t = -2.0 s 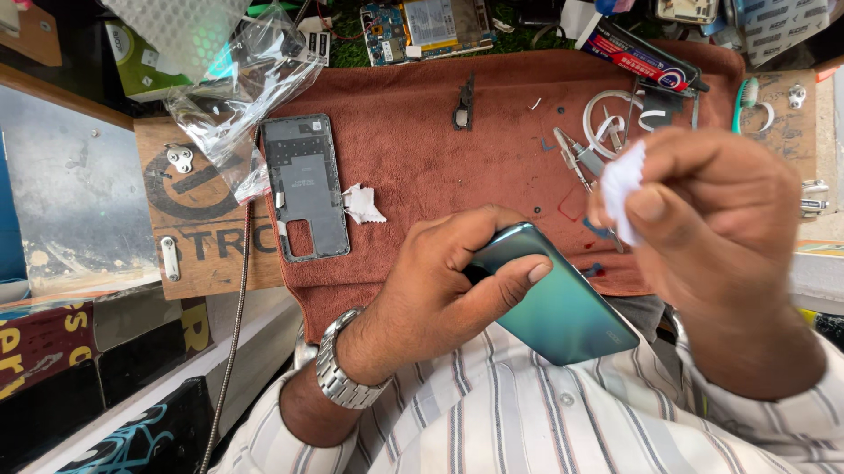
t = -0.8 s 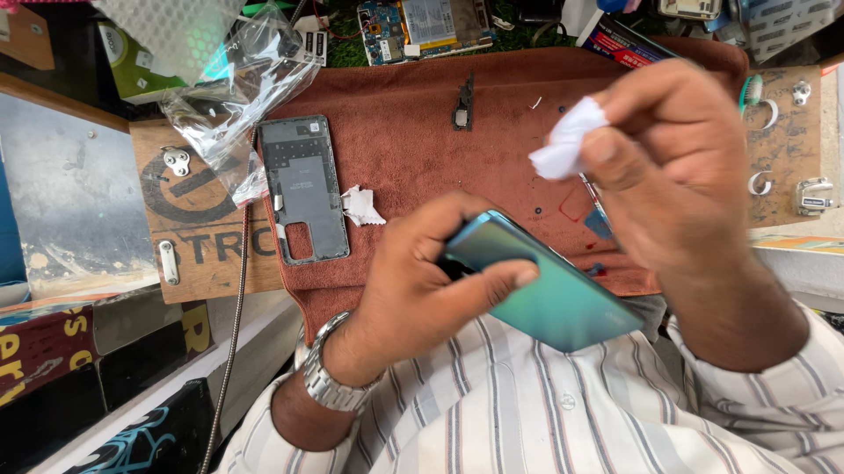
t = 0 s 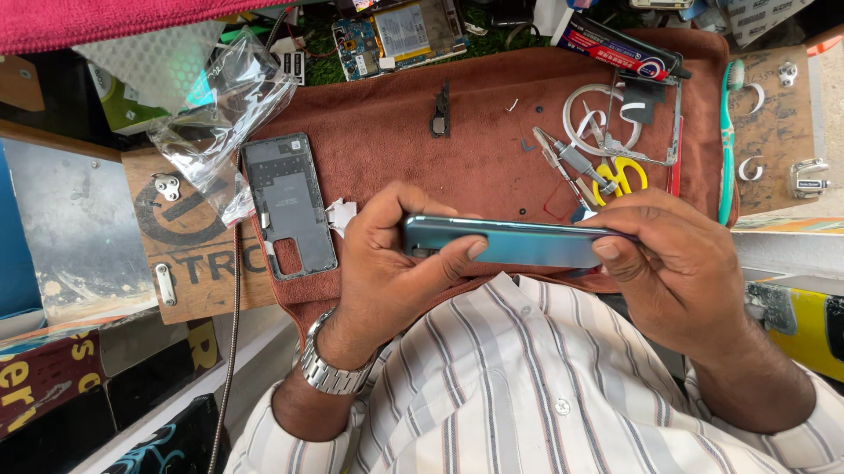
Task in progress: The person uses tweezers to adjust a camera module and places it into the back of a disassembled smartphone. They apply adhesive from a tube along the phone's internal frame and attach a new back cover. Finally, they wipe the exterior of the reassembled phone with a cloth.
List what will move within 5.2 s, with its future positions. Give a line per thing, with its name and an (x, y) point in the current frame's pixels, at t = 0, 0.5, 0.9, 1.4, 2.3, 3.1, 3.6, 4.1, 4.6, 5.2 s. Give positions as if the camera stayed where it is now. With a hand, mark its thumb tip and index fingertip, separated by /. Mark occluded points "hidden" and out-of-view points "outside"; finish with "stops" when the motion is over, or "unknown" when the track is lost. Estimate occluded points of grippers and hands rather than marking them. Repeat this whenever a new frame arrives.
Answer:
blue-purple gradient smartphone: (517, 244) (524, 257) (509, 265) (484, 267) (501, 247) (482, 247) (483, 221) (442, 198) (450, 195) (467, 203)
white wiping cloth: (589, 216) (593, 229) (612, 239) (583, 229) (543, 229) (580, 251) (534, 208) (522, 263) (531, 256) (547, 278)
left hand: (476, 242)/(451, 222) (517, 279)/(502, 263) (504, 266)/(506, 250) (493, 240)/(501, 231) (495, 230)/(501, 207) (468, 211)/(483, 206) (501, 215)/(480, 175) (449, 184)/(431, 165) (471, 205)/(450, 174) (479, 214)/(467, 186)
right hand: (595, 244)/(590, 229) (556, 251)/(557, 218) (591, 248)/(581, 226) (611, 229)/(597, 214) (523, 241)/(520, 201) (577, 248)/(563, 229) (538, 207)/(533, 190) (522, 267)/(503, 248) (523, 267)/(517, 253) (527, 282)/(535, 262)

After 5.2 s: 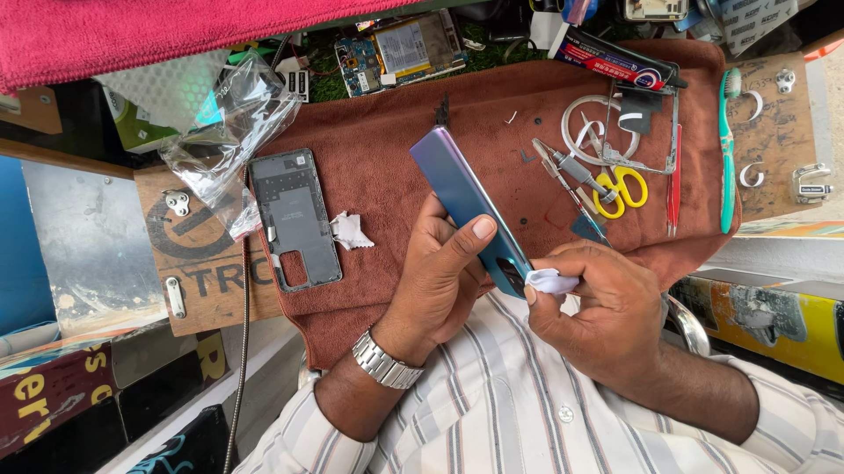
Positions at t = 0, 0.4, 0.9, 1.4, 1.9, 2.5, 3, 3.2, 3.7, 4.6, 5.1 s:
blue-purple gradient smartphone: (472, 211) (466, 210) (466, 211) (463, 214) (490, 224) (502, 213) (505, 230) (494, 232) (426, 201) (519, 247) (485, 203)
white wiping cloth: (553, 283) (555, 271) (562, 277) (550, 264) (546, 231) (557, 205) (550, 235) (547, 240) (517, 235) (593, 192) (507, 247)
left hand: (484, 221)/(473, 193) (479, 218)/(463, 189) (501, 242)/(462, 186) (506, 248)/(461, 180) (517, 264)/(484, 186) (504, 237)/(474, 201) (484, 240)/(489, 216) (451, 224)/(471, 216) (336, 176)/(368, 172) (519, 256)/(526, 230) (450, 197)/(482, 190)
right hand: (533, 288)/(540, 268) (536, 279)/(538, 256) (542, 280)/(545, 259) (536, 265)/(551, 265) (538, 238)/(539, 187) (552, 209)/(548, 196) (529, 231)/(535, 212) (522, 235)/(525, 216) (502, 247)/(499, 225) (582, 200)/(567, 162) (510, 251)/(523, 182)

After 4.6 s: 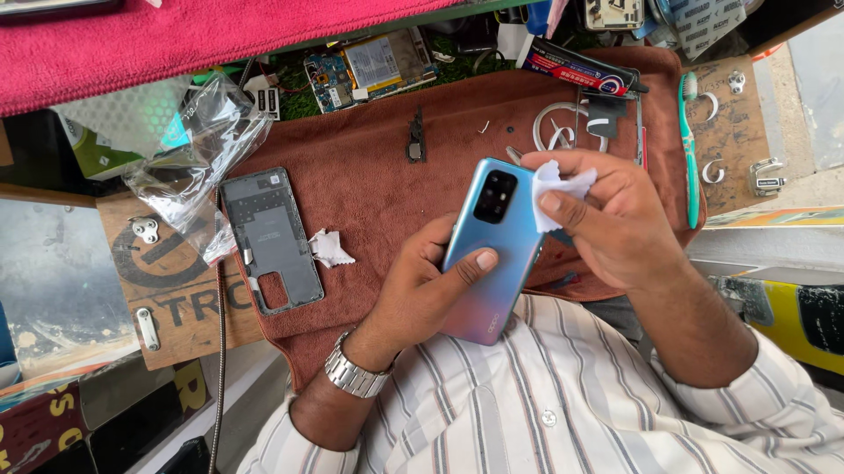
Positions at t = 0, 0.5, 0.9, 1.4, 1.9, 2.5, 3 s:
blue-purple gradient smartphone: (492, 250) (456, 209) (418, 224) (382, 214) (393, 213) (390, 213) outside
white wiping cloth: (558, 192) (481, 250) (486, 264) (508, 160) stops
left hand: (491, 259)/(498, 233) (421, 205)/(453, 196) (384, 196)/(448, 183) (299, 193)/(407, 158) (316, 176)/(414, 150) (306, 178)/(418, 151) outside
right hand: (548, 200)/(532, 164) (484, 254)/(492, 186) (481, 266)/(472, 252) (502, 209)/(513, 160) (429, 297)/(425, 245) (459, 258)/(469, 177) (535, 231)/(533, 169)

